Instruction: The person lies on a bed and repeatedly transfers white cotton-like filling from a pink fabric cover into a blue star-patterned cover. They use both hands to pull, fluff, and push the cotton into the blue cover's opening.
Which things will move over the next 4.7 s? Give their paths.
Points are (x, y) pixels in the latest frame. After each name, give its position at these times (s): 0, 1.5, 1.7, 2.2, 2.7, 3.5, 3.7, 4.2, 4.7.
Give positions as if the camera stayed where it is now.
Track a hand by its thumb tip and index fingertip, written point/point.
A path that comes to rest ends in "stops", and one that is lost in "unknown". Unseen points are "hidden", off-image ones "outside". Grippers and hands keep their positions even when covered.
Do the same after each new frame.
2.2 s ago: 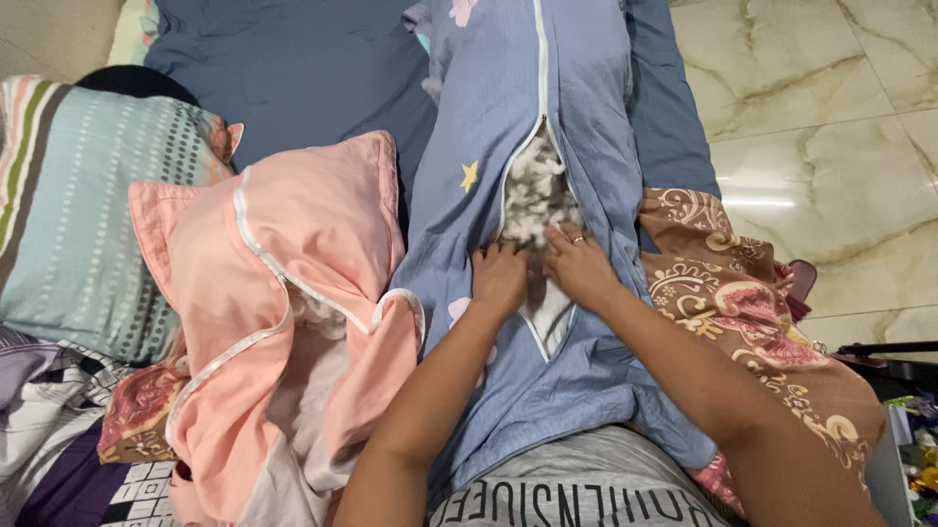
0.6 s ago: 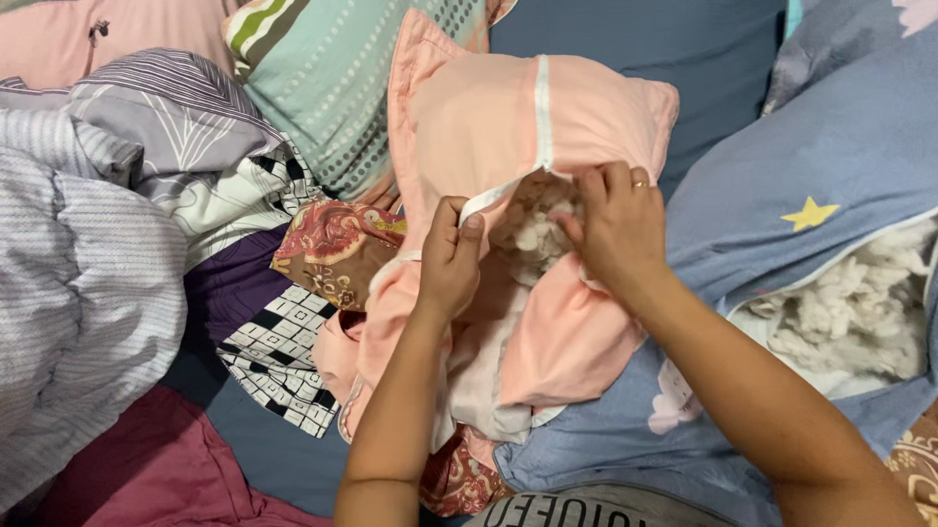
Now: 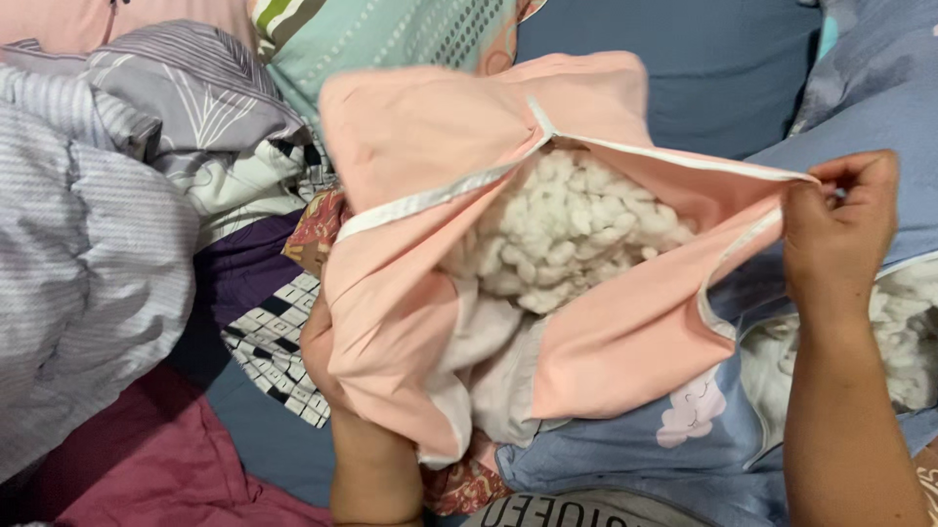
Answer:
clump of white cotton filling: (535, 256) (548, 248) (558, 263) (572, 266) (515, 251) (503, 308) (494, 308) (443, 305) (416, 243)
left hand: (356, 277)/(375, 238) (535, 279)/(534, 222) (538, 287)/(546, 240) (587, 328)/(552, 250) (496, 281)/(464, 247) (458, 324)/(481, 300) (450, 327)/(469, 313) (426, 316)/(417, 307) (434, 273)/(420, 256)
right hand: (802, 197)/(809, 195) (568, 273)/(562, 208) (587, 274)/(574, 225) (593, 323)/(571, 266) (581, 310)/(582, 227) (523, 269)/(488, 256) (538, 256)/(510, 237) (566, 266)/(540, 252) (531, 320)/(508, 285)

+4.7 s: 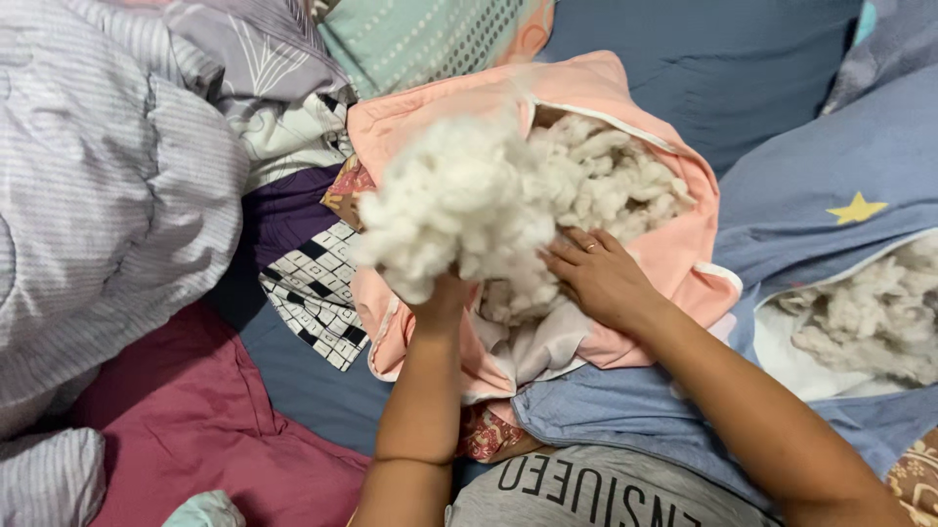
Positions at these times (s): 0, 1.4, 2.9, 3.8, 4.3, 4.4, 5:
clump of white cotton filling: (454, 205) (867, 365) (830, 372) (866, 380) (846, 374) (853, 381) (845, 369)
left hand: (469, 235)/(456, 219) (814, 395)/(817, 376) (788, 353)/(812, 343) (812, 387)/(839, 359) (795, 374)/(831, 363) (784, 376)/(824, 352) (810, 368)/(814, 365)
right hand: (555, 284)/(536, 251) (826, 428)/(905, 389) (865, 395)/(890, 368) (884, 401)/outside (860, 392)/(887, 374) (881, 390)/(920, 373) (864, 395)/(869, 371)

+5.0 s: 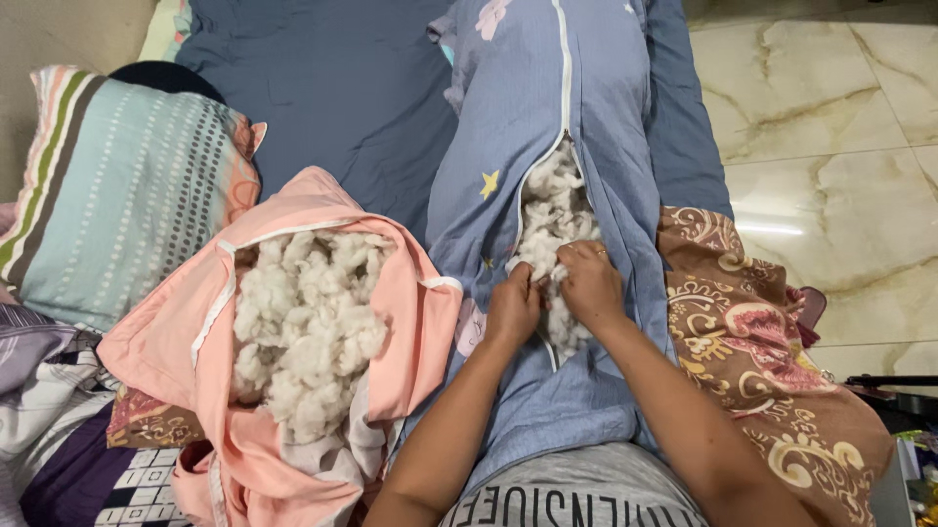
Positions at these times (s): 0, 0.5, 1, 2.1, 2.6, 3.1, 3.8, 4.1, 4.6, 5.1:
clump of white cotton filling: (551, 266) (562, 271) (547, 274) (549, 274) (557, 267) (574, 274) (545, 262) (536, 265) (560, 260) (562, 265)
left hand: (534, 282)/(535, 278) (530, 285)/(529, 270) (549, 286)/(540, 288) (552, 292)/(541, 269) (539, 295)/(539, 266) (553, 299)/(544, 268) (530, 290)/(529, 259) (532, 285)/(534, 262) (547, 297)/(539, 272) (541, 303)/(542, 278)
right hand: (573, 274)/(562, 257) (574, 248)/(575, 221) (557, 261)/(568, 252) (568, 292)/(559, 261) (561, 314)/(577, 255) (602, 245)/(611, 228) (540, 301)/(564, 239) (564, 289)/(550, 260) (584, 254)/(598, 228) (575, 247)/(599, 216)

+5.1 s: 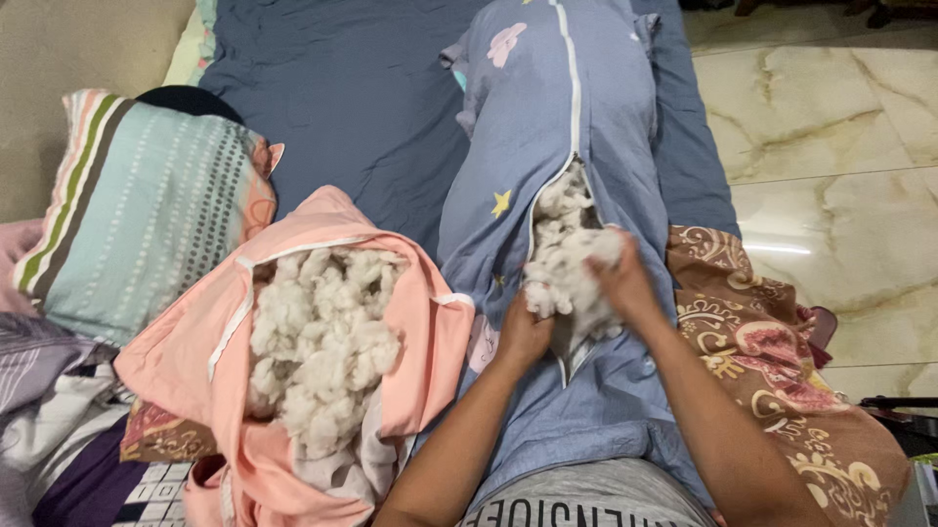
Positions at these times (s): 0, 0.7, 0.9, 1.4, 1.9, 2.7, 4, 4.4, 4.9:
clump of white cotton filling: (572, 275) (581, 264) (555, 261) (572, 267) (556, 272) (556, 257) (559, 258) (588, 270) (558, 267)
left hand: (551, 313)/(552, 289) (554, 304)/(548, 266) (546, 298)/(551, 271) (544, 293)/(542, 270) (548, 287)/(543, 275) (555, 285)/(553, 272) (570, 281)/(564, 267) (587, 311)/(577, 292) (555, 283)/(560, 268)
right hand: (585, 258)/(608, 227) (587, 260)/(642, 210) (565, 296)/(563, 264) (592, 247)/(601, 226) (574, 269)/(572, 249) (580, 257)/(580, 242) (583, 263)/(580, 251) (627, 210)/(618, 194) (593, 277)/(588, 247)

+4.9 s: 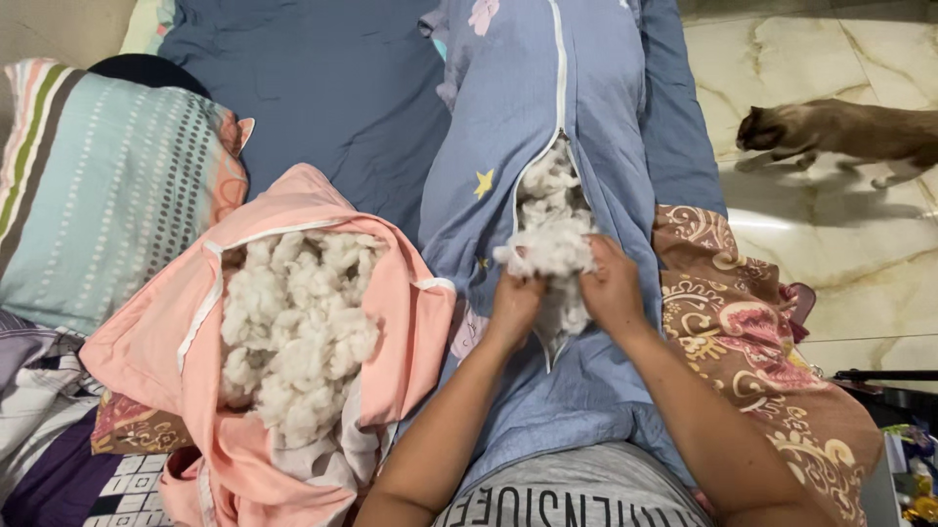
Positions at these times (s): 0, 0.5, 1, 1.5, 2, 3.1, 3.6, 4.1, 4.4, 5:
blue star-patterned cover: (539, 220) (539, 220) (539, 220) (539, 220) (539, 220) (545, 210) (549, 205) (553, 212) (547, 204) (554, 198)
clump of white cotton filling: (550, 255) (560, 241) (589, 247) (600, 261) (569, 246) (563, 196) (562, 200) (568, 205) (565, 186) (573, 191)
left hand: (547, 271)/(552, 255) (568, 271)/(562, 254) (575, 289)/(571, 267) (595, 298)/(591, 287) (576, 277)/(575, 251) (509, 279)/(509, 243) (530, 260)/(537, 239) (574, 263)/(592, 234) (566, 201)/(566, 185) (517, 206)/(514, 171)
right hand: (585, 265)/(580, 234) (591, 255)/(594, 229) (624, 220)/(623, 203) (635, 222)/(636, 208) (600, 245)/(589, 227) (576, 214)/(577, 219) (568, 267)/(547, 260) (629, 257)/(642, 257) (633, 237)/(627, 204) (575, 247)/(545, 247)

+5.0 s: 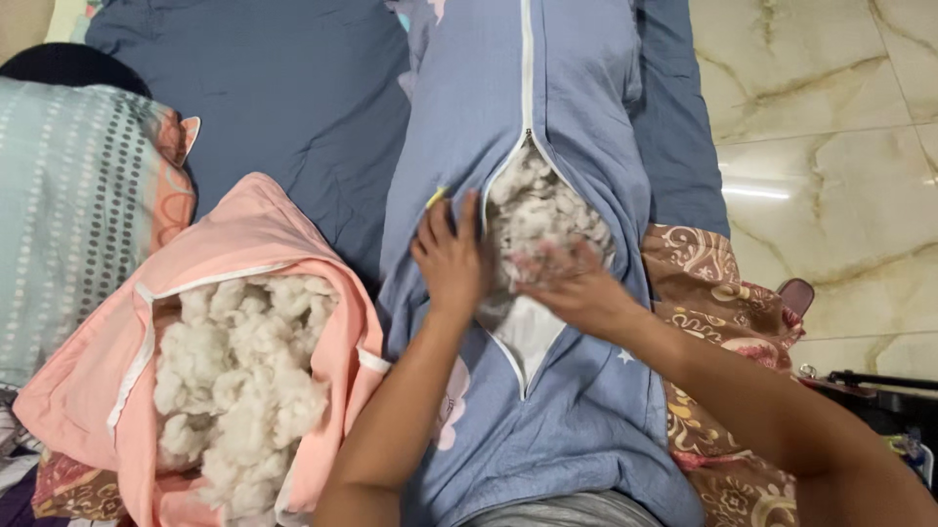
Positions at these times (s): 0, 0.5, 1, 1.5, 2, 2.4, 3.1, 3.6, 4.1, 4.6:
blue star-patterned cover: (520, 242) (504, 224) (491, 190) (486, 179) (477, 176) (474, 171) (518, 205) (525, 201) (526, 193) (514, 194)
clump of white cotton filling: (545, 227) (500, 215) (500, 215) (500, 215) (474, 152) (492, 104) (535, 157) (524, 143) (533, 156) (520, 150)
left hand: (482, 241)/(476, 202) (464, 203)/(456, 192) (449, 200)/(454, 206) (350, 207)/(378, 215) (339, 197)/(362, 214) (384, 199)/(397, 212) (551, 250)/(570, 209) (558, 164)/(554, 147) (596, 259)/(616, 229) (588, 183)/(580, 165)
right hand: (551, 283)/(517, 282) (524, 163)/(518, 132) (515, 82)/(524, 84) (499, 75)/(499, 62) (480, 170)/(454, 160) (469, 136)/(469, 119) (605, 198)/(645, 140) (661, 212)/(654, 204) (642, 192)/(643, 183) (656, 220)/(653, 212)

